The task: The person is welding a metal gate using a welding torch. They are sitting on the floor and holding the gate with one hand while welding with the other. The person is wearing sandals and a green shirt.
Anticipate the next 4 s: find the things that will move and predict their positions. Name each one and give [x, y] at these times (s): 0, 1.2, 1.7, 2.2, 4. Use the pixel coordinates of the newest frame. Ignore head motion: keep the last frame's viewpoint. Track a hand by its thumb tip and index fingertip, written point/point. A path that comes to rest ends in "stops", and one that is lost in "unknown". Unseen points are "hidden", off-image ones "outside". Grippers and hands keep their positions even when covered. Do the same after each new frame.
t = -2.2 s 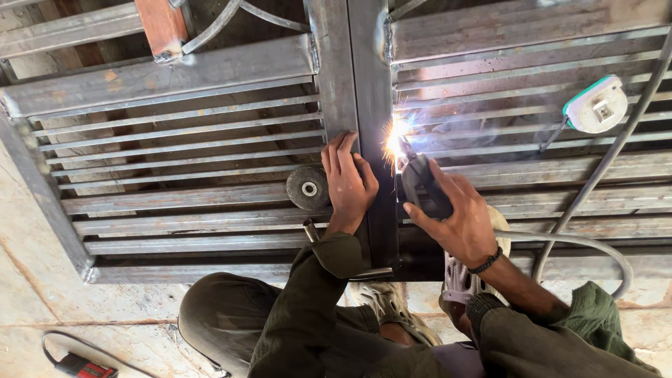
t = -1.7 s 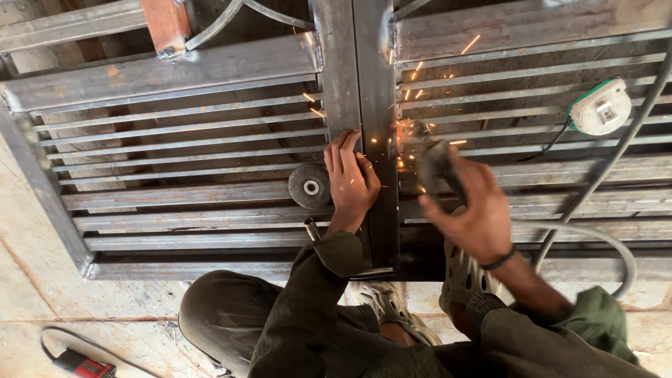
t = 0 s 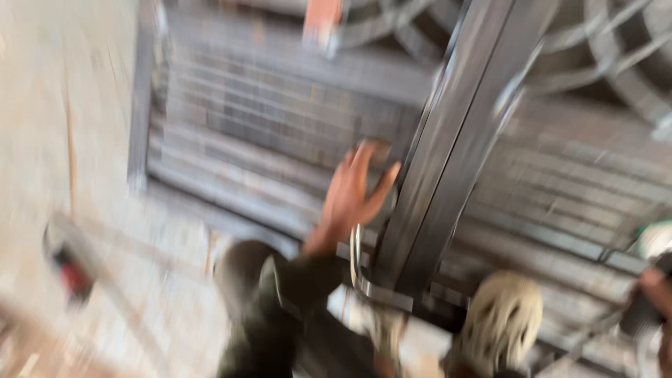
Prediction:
black welding electrode holder: hidden [635, 277] hidden hidden outside
left hand: [401, 170]/[388, 144] [406, 153]/[392, 92] [378, 128]/[362, 62] [360, 138]/[356, 107] [354, 156]/[358, 130]

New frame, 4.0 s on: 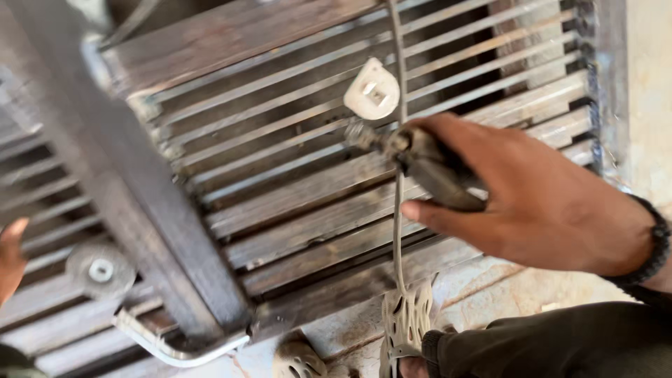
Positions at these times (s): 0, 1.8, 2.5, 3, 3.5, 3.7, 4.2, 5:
black welding electrode holder: [436, 168] [389, 332] outside outside [401, 353] outside [426, 359] [467, 318]
right hand: [409, 214]/[422, 153] outside/[419, 291] outside outside/[426, 366] outside/[396, 317] outside/[375, 355] outside/[408, 331] [421, 363]/[438, 299]

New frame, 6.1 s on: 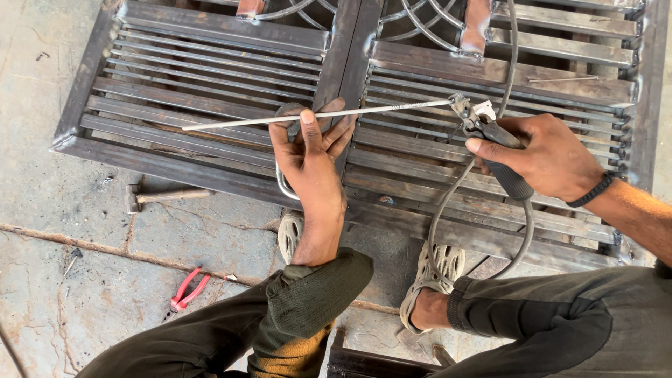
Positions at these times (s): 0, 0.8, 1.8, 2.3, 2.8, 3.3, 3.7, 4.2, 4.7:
black welding electrode holder: [496, 145] [501, 152] [519, 217] [441, 235] [422, 230] [421, 236] [424, 225] [420, 239] [420, 236]
long thin welding rod: [317, 116] [339, 102] [429, 100] [411, 126] [390, 129] [387, 136] [393, 120] [385, 141] [385, 144]
left hand: [306, 116]/[305, 107] [320, 100]/[318, 92] [314, 132]/[300, 114] [319, 150]/[311, 97] [316, 164]/[320, 111] [313, 163]/[323, 108] stops
right hand: [472, 152]/[486, 159] [492, 183]/[495, 156] [481, 263]/[533, 187] [411, 255]/[456, 211] [395, 247]/[436, 206] [392, 256]/[434, 216] [394, 246]/[438, 204] [393, 261]/[432, 218] [395, 263]/[434, 210]

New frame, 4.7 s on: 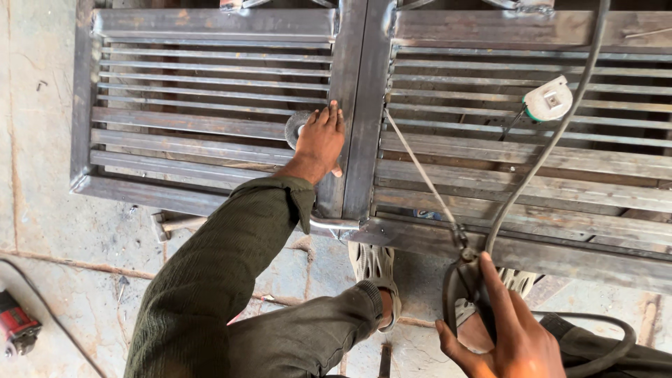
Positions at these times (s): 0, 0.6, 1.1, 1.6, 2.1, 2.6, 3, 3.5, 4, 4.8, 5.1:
black welding electrode holder: [476, 289] [491, 277] [485, 290] [481, 286] [508, 275] [480, 295] [468, 291] [484, 294] [473, 288] stops
long thin welding rod: [420, 168] [435, 140] [426, 161] [425, 163] [440, 156] [432, 155] [424, 168] [430, 162] [420, 158] stops
right hand: [445, 322]/[491, 254] [452, 305]/[508, 245] [454, 316]/[501, 254] [448, 315]/[496, 253] [484, 302]/[531, 249] [442, 318]/[496, 260] [431, 320]/[481, 255] [440, 318]/[499, 259] [431, 314]/[487, 253] stops

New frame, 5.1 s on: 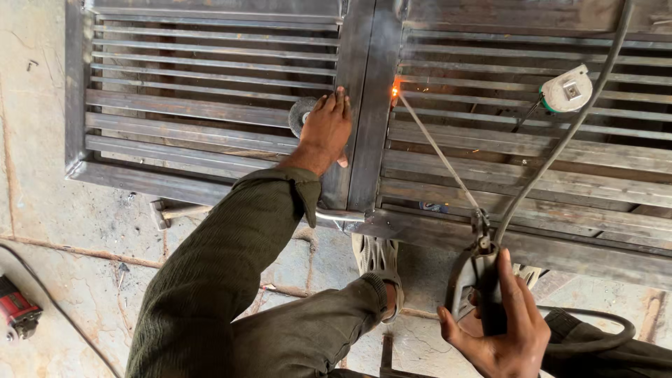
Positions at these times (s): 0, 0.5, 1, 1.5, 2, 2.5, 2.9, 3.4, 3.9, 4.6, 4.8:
black welding electrode holder: [487, 283] [491, 286] [484, 282] [486, 281] [489, 283] [479, 262] [479, 265] [482, 280] stops
long thin welding rod: [439, 152] [444, 151] [437, 153] [438, 150] [447, 150] [436, 135] [436, 140] [438, 151] [435, 152] [442, 156] [438, 152]
right hand: [441, 306]/[505, 248] [441, 303]/[506, 248] [438, 303]/[498, 246] [442, 300]/[502, 246] [442, 299]/[506, 246] [434, 283]/[496, 227] [434, 285]/[497, 231] [438, 298]/[499, 246] stops

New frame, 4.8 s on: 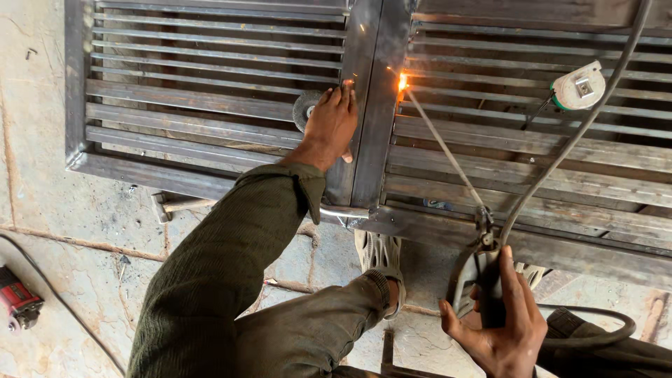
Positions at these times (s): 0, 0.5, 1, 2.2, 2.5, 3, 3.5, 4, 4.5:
black welding electrode holder: [488, 281] [491, 283] [486, 281] [481, 279] [482, 279] [483, 280] [481, 277] [478, 274] [478, 271]
right hand: [446, 296]/[507, 245] [443, 298]/[508, 246] [440, 299]/[504, 246] [437, 297]/[498, 244] [439, 293]/[500, 243] [440, 294]/[503, 242] [436, 297]/[500, 245] [434, 292]/[496, 237] [434, 287]/[496, 236]

